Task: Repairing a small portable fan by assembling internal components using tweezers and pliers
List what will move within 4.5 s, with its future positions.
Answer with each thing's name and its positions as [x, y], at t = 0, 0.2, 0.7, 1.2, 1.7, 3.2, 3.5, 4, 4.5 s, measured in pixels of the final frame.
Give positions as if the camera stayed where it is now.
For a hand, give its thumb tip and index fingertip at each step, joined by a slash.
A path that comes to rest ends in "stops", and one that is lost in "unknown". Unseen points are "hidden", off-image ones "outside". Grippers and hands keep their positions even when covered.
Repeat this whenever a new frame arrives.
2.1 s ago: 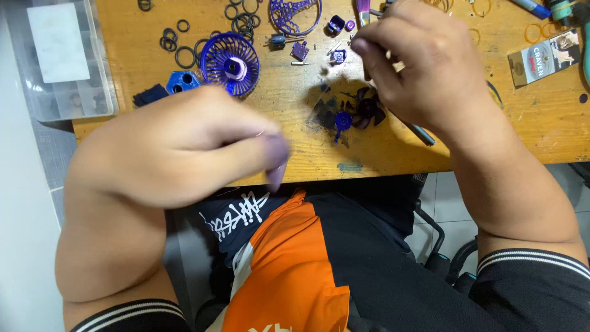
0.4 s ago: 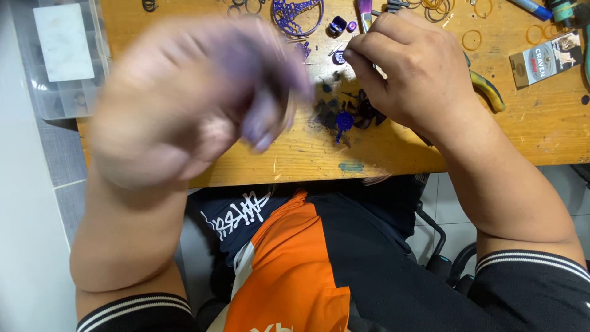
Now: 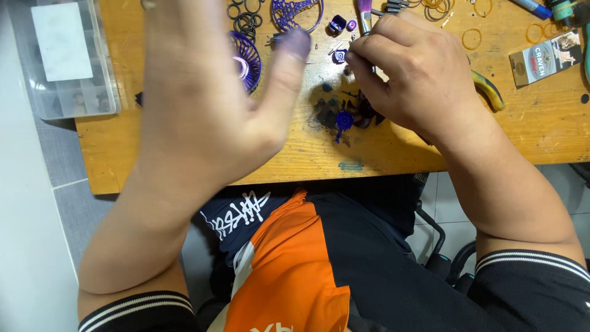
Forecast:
thin copper wire: hidden hidden hidden [315, 62] [327, 72] outside outside outside outside
left hand: [298, 33]/outside [308, 92]/[251, 97] [251, 11]/[312, 9] [328, 74]/[284, 116] [331, 80]/[289, 111] outside outside outside outside
right hand: [349, 47]/[358, 53] [354, 41]/[366, 49] [350, 47]/[354, 52] [349, 63]/[352, 63] [346, 69]/[350, 72] [347, 43]/[349, 40] [377, 40]/[340, 44] [317, 35]/[323, 24] [359, 8]/outside

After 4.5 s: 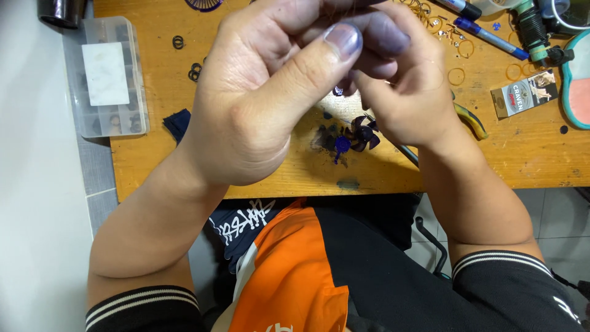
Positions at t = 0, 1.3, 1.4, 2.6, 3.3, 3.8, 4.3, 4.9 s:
thin copper wire: [346, 17] hidden hidden [359, 93] hidden hidden [387, 94] hidden
left hand: [350, 38]/[393, 26] [371, 152]/[351, 132] [358, 161]/[362, 137] [337, 111]/[340, 94] [372, 121]/[359, 106] [418, 174]/[390, 93] [364, 151]/[361, 64] [342, 107]/[328, 115]
right hand: [349, 64]/[353, 11] [362, 98]/[319, 69] [362, 120]/[315, 93] [372, 48]/[358, 95] [379, 54]/[364, 101] [407, 24]/[384, 77] [404, 28]/[402, 108] [351, 67]/[387, 102]

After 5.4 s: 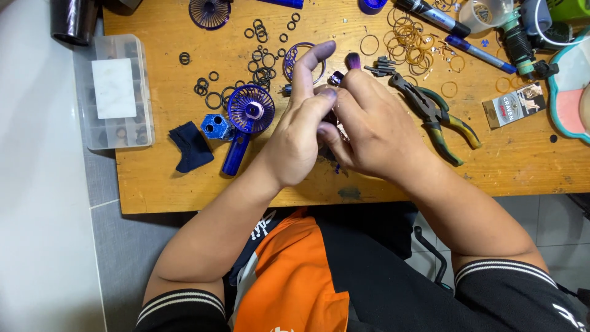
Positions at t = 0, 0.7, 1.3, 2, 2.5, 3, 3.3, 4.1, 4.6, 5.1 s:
small metal motor armature: hidden hidden [342, 119] [343, 124] [345, 120] [345, 129] [342, 145] [336, 134] [329, 128] [332, 133]
thin copper wire: hidden [389, 59] [412, 56] [422, 70] [430, 76] [410, 116] [373, 135] [383, 124] [389, 113] [397, 106]
left hand: [326, 92]/[330, 48] [354, 144]/[356, 113] [338, 124]/[349, 109] [338, 131]/[348, 112] [343, 129]/[346, 114] [337, 136]/[348, 120] [337, 147]/[347, 133] [330, 136]/[340, 124] [326, 129]/[335, 118] [329, 132]/[340, 123]
right hand: [319, 125]/[333, 102] [392, 53]/[377, 79] [425, 49]/[402, 77] [431, 64]/[407, 88] [440, 72]/[414, 99] [390, 91]/[376, 107] [371, 114]/[352, 113] [360, 119]/[349, 125] [368, 103]/[359, 108] [371, 102]/[360, 112]

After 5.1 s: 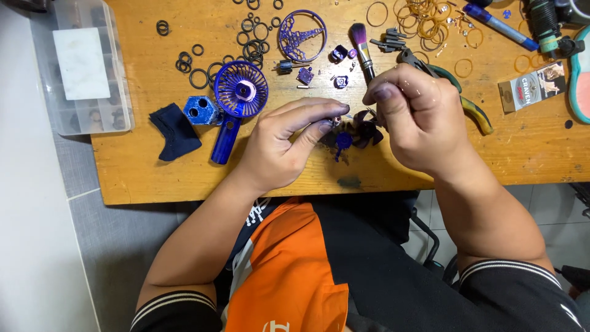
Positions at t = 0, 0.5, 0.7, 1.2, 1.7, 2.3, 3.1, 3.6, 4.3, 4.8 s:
small metal motor armature: [335, 122] [319, 98] [328, 114] [332, 106] stops
thin copper wire: [410, 90] [389, 146] [399, 116] [428, 88] [535, 67] [540, 71] [529, 46] [421, 69] [483, 77] [486, 53]
left hand: [330, 120]/[344, 110] [318, 104]/[323, 88] [324, 119]/[338, 107] [301, 117]/[324, 77] [349, 100]/[359, 90] [358, 98]/[369, 87] [374, 86]/[378, 91] [388, 92]/[404, 82] [320, 43]/[323, 48] [359, 116]/[380, 86]
right hand: [379, 85]/[365, 96] [359, 138]/[353, 145] [364, 113]/[357, 123] [386, 82]/[373, 101] [482, 46]/[441, 74] [531, 48]/[486, 70] [500, 25]/[459, 53] [381, 97]/[380, 118] [440, 63]/[398, 89] [472, 29]/[417, 63]

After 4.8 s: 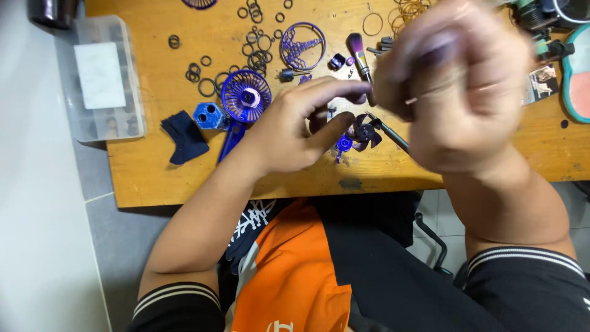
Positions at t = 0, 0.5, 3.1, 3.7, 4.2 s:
small metal motor armature: [331, 112] [331, 112] [331, 112] [349, 104] [360, 99]
left hand: [352, 118]/[370, 90] [340, 110]/[355, 107] unknown
right hand: [434, 35]/[397, 67] outside/[508, 28] [395, 118]/[394, 96] [342, 131]/[336, 116] [391, 97]/[412, 60]

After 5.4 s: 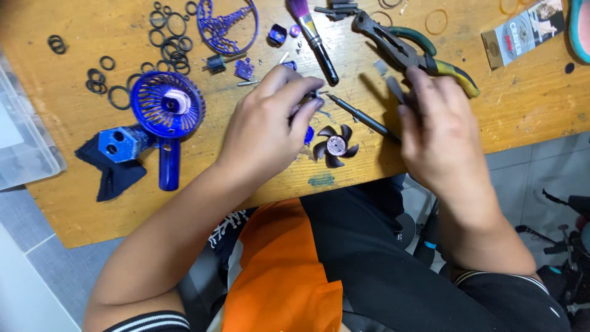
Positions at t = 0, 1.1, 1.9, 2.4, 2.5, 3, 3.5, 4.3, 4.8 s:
small metal motor armature: [314, 95] hidden [327, 131] [278, 73] [278, 75] [280, 80] stops
metal tweezers: [396, 89] [393, 144] [345, 90] [344, 70] [352, 80] [328, 101] [327, 106] [328, 114] [329, 118]
dark fan propeller: [336, 146] [339, 140] [317, 126] [298, 114] stops
left hand: [316, 102]/[320, 85] [337, 178]/[348, 175] [317, 138]/[327, 120] [271, 83]/[271, 53] [272, 85]/[272, 57] [269, 82]/[273, 61] [271, 88]/[276, 65] stops
right hand: [404, 106]/[410, 70] [376, 147]/[378, 135] [332, 93]/[332, 77] [340, 82]/[343, 64] [345, 91]/[346, 72] [319, 106]/[319, 92] [319, 109]/[320, 96] [322, 119]/[322, 102] [324, 126]/[321, 108]

